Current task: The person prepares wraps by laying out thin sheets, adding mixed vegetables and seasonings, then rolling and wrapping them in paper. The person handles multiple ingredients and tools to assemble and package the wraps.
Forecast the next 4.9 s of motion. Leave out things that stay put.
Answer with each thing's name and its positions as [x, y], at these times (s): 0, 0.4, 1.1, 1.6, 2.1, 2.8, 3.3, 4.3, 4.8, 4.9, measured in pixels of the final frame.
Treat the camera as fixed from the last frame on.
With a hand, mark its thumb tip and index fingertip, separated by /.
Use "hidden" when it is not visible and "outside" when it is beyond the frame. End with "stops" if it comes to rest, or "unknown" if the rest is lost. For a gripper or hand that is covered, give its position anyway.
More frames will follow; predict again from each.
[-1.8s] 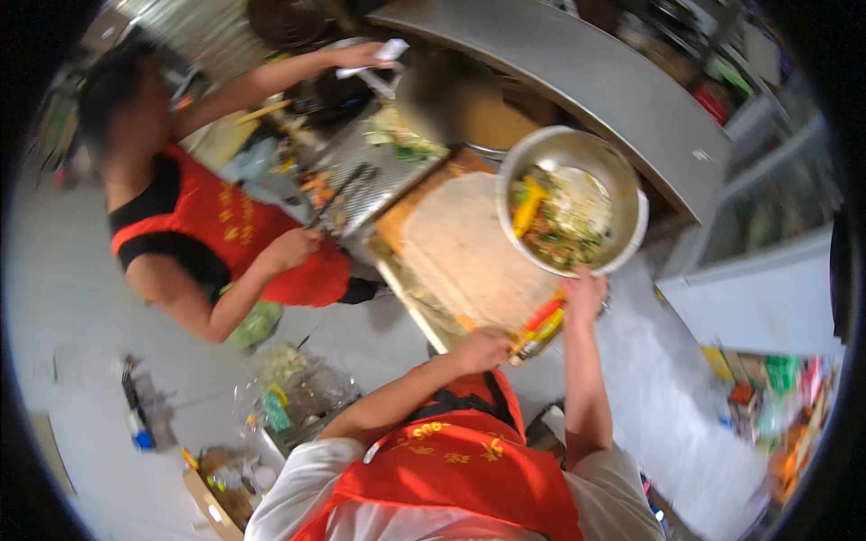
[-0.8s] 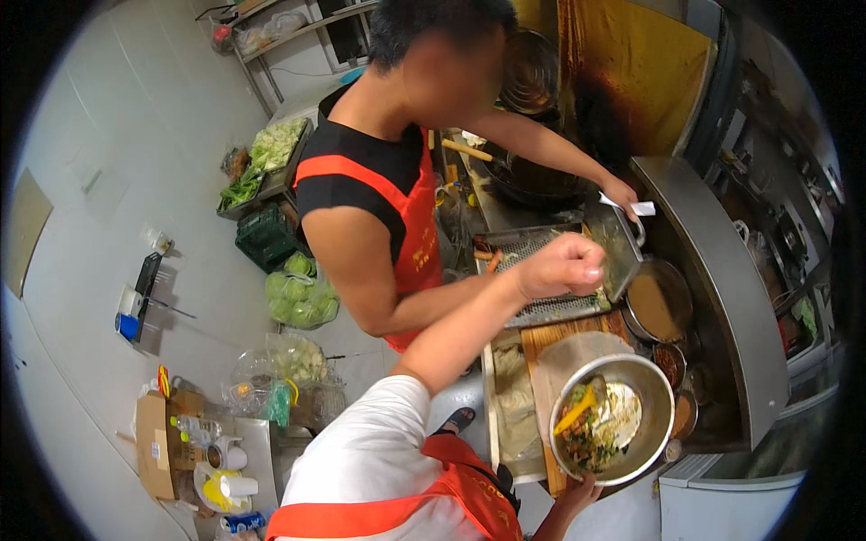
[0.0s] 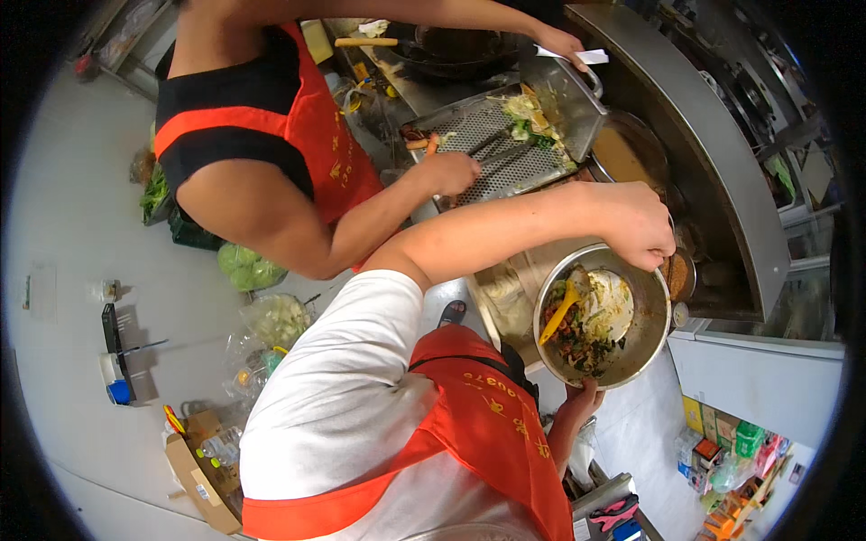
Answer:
steel mixing bowl: [602, 316] [602, 332] [594, 323] [582, 303] [594, 314] [582, 276] [577, 274] [609, 270] [614, 267] [602, 264]
yellow basting brush: [560, 311] [560, 311] [560, 311] [560, 311] [560, 311] [553, 258] [593, 314] [594, 302] [592, 265] [599, 251]
mixed vegetable filling: [582, 338] [586, 346] [577, 337] [561, 327] [573, 335] [570, 304] [568, 286] [594, 284] [602, 288] [595, 283]
left hand: [653, 260]/[643, 249] [666, 323]/[659, 310] [638, 287]/[619, 265] [538, 320]/[522, 311] [622, 287]/[586, 267] [529, 282]/[537, 265] [565, 314]/[580, 305] [572, 299]/[589, 294] [563, 263]/[577, 259] [590, 265]/[605, 261]
right hand: [589, 379]/[597, 370] [592, 380]/[595, 372] [589, 371]/[595, 362] [578, 368]/[576, 373] [578, 356]/[586, 352] [567, 340]/[566, 337] [574, 337]/[574, 334] [599, 331]/[601, 325] [599, 325]/[605, 320] [599, 332]/[612, 324]

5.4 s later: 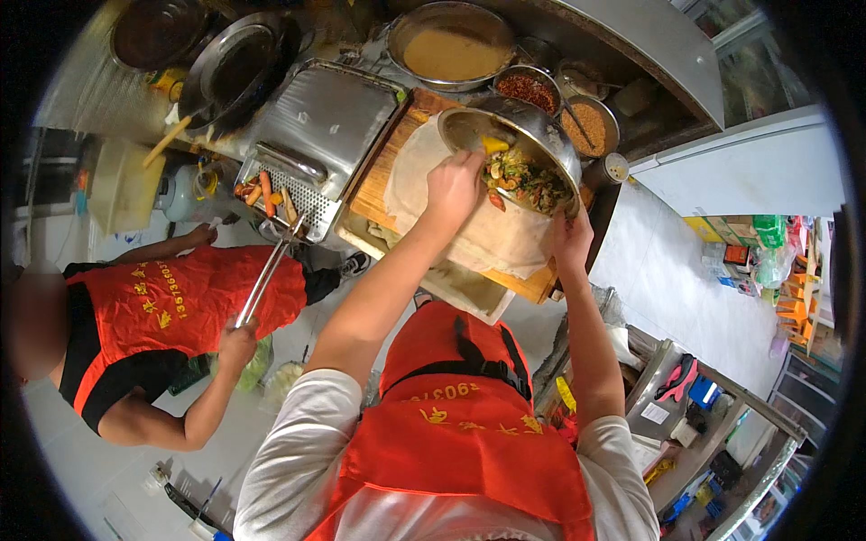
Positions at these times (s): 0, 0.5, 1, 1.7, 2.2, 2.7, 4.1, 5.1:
steel mixing bowl: [511, 156] [509, 153] [510, 152] [503, 148] [502, 148] [507, 142] [528, 148] [505, 151]
yellow basting brush: [492, 145] [489, 131] [499, 167] [501, 168] [526, 155] [536, 148] [564, 165] [538, 173]
mixed vegetable filling: [525, 183] [517, 188] [525, 191] [519, 184] [514, 192] [498, 203] stops
left hand: [480, 171]/[482, 154] [469, 155]/[473, 150] [494, 194]/[499, 176] [476, 187]/[477, 175] [498, 181]/[509, 167] [505, 173]/[515, 157] [519, 188]/[538, 174] [494, 187]/[497, 186]
right hand: [560, 210]/[569, 189] [548, 214]/[560, 197] [551, 211]/[565, 190] [555, 198]/[571, 174] [557, 200]/[563, 182] [564, 190]/[572, 178] [583, 200]/[588, 187] [568, 197]/[575, 167]

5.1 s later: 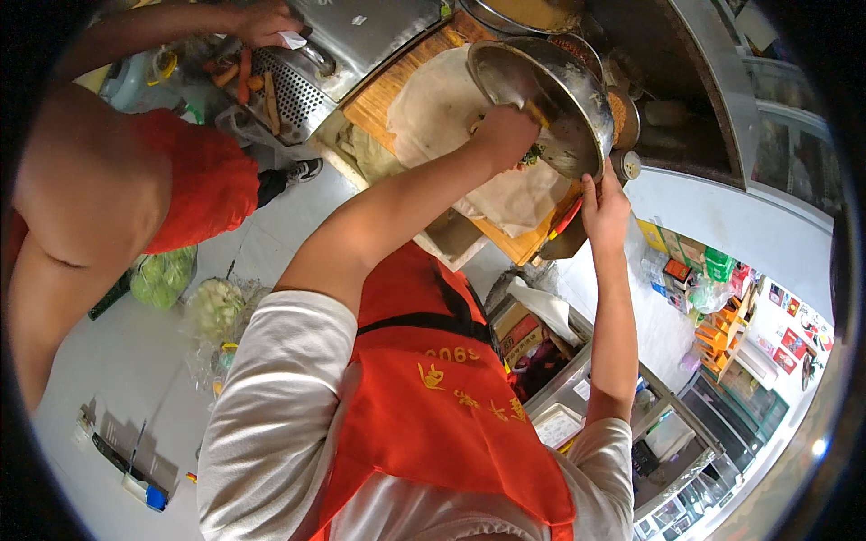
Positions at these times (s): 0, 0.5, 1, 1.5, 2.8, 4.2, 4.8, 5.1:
steel mixing bowl: [541, 107] [552, 104] [558, 96] [552, 96] [556, 100] [617, 65] [630, 70] [630, 70]
yellow basting brush: [552, 139] [539, 138] [531, 136] [506, 139] [492, 130] [436, 123] [480, 49] [528, 3]
left hand: [513, 137]/[516, 137] [512, 149]/[533, 145] [501, 153]/[522, 145] [482, 153]/[495, 147] [471, 134]/[475, 124] [424, 150]/[424, 130] [462, 72]/[460, 50] [509, 10]/[506, 9]
right hand: [588, 175]/[604, 151] [595, 172]/[603, 154] [602, 150]/[609, 157] [599, 153]/[601, 152] [582, 152]/[588, 145] [612, 99]/[602, 96] [502, 214]/[503, 200] [501, 257]/[498, 249]

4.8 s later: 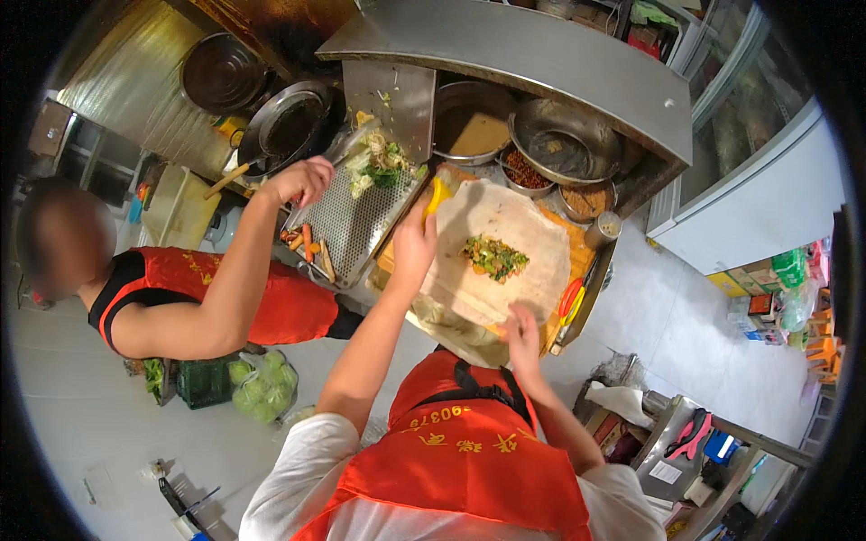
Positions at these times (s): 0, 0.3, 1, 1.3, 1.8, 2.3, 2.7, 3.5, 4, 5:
yellow basting brush: [437, 195] [480, 137] [516, 237] [457, 221] [532, 277] [533, 243] [522, 283] [476, 219] [446, 217] [544, 143]
left hand: [430, 217]/[425, 201] [466, 148]/[466, 148] [499, 224]/[504, 218] [447, 220]/[446, 219] [521, 281]/[515, 278] [527, 259]/[526, 258] [511, 304]/[513, 309] [460, 221]/[458, 223] [430, 233]/[429, 227] [477, 153]/[470, 144]
right hand: [512, 317]/[513, 305] [529, 356]/[529, 351] [522, 366]/[522, 362] [525, 378]/[525, 373] [523, 373]/[523, 368] [527, 386]/[526, 381] [526, 403]/[526, 397] [530, 384]/[529, 380] [527, 375]/[526, 370] [515, 358]/[517, 354]

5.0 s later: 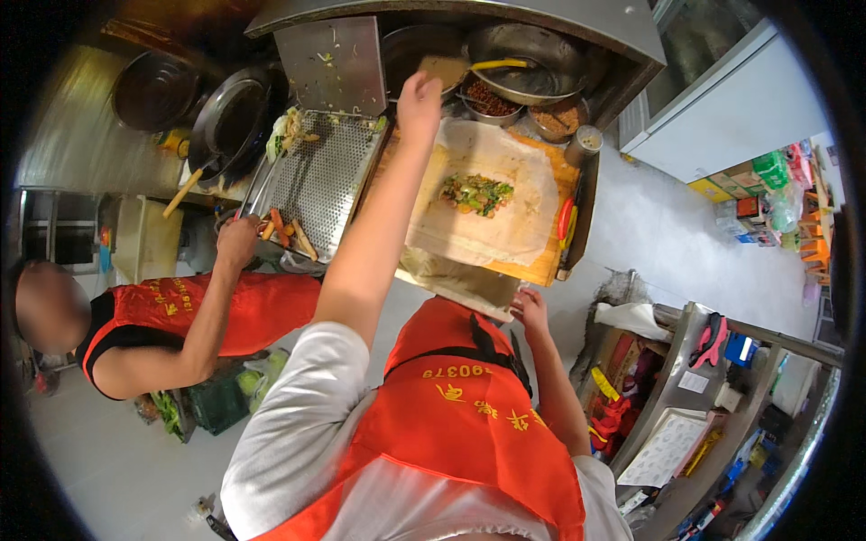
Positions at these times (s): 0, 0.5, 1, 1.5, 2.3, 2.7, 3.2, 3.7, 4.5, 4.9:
mixed vegetable filling: [478, 195] [478, 195] [478, 195] [478, 195] [478, 195] [478, 195] [478, 195] [474, 214] hidden hidden
left hand: [438, 88]/[429, 81] [431, 237]/[437, 247] [438, 245]/[438, 256] [420, 261]/[420, 270] [427, 235]/[433, 238] [430, 242]/[435, 228] [419, 252]/[425, 244] [423, 223]/[425, 217] [475, 216]/[480, 189] [467, 226]/[476, 204]
right hand: [519, 293]/[519, 289] [487, 256]/[472, 267] [477, 253]/[467, 264] [482, 253]/[470, 256] [508, 254]/[499, 255] [495, 271]/[495, 253] [514, 270]/[511, 262] [524, 248]/[525, 246] [475, 211]/[479, 182] [477, 231]/[482, 204]

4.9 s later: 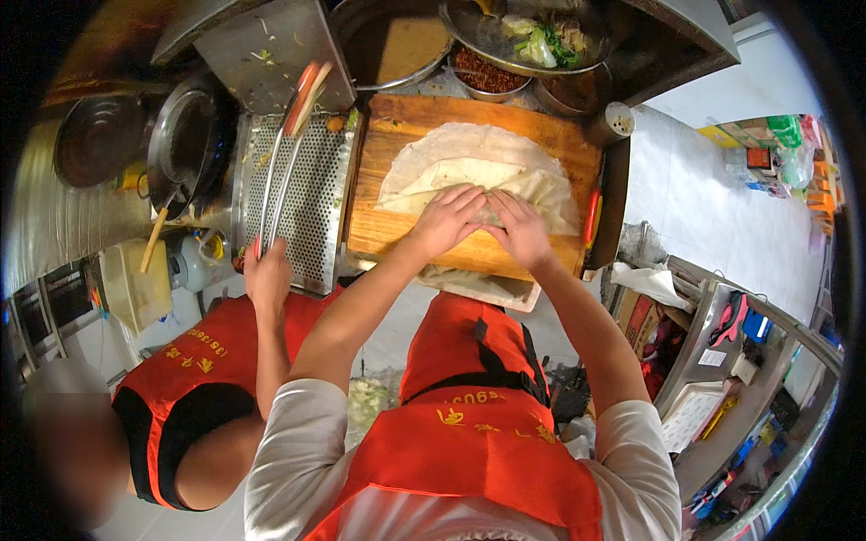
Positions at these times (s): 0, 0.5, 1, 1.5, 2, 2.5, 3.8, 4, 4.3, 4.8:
thin round wrap sheet: [476, 179] [478, 197] [477, 202] [473, 196] [510, 199] [502, 194] [479, 214] [483, 217] [488, 203] [509, 203]
left hand: [477, 223]/[484, 198] [470, 250]/[483, 230] [480, 223]/[479, 211] [414, 198]/[414, 207] [475, 243]/[472, 218] [481, 248]/[479, 215] [480, 240]/[480, 214] [484, 245]/[486, 213] [484, 208]/[479, 197] [487, 208]/[491, 194]
right hand: [489, 227]/[491, 197] [495, 254]/[490, 234] [493, 236]/[496, 208] [477, 228]/[480, 195] [536, 246]/[539, 241] [553, 220]/[553, 235] [487, 239]/[489, 217] [488, 217]/[491, 200] [493, 218]/[499, 183] [502, 221]/[506, 186]

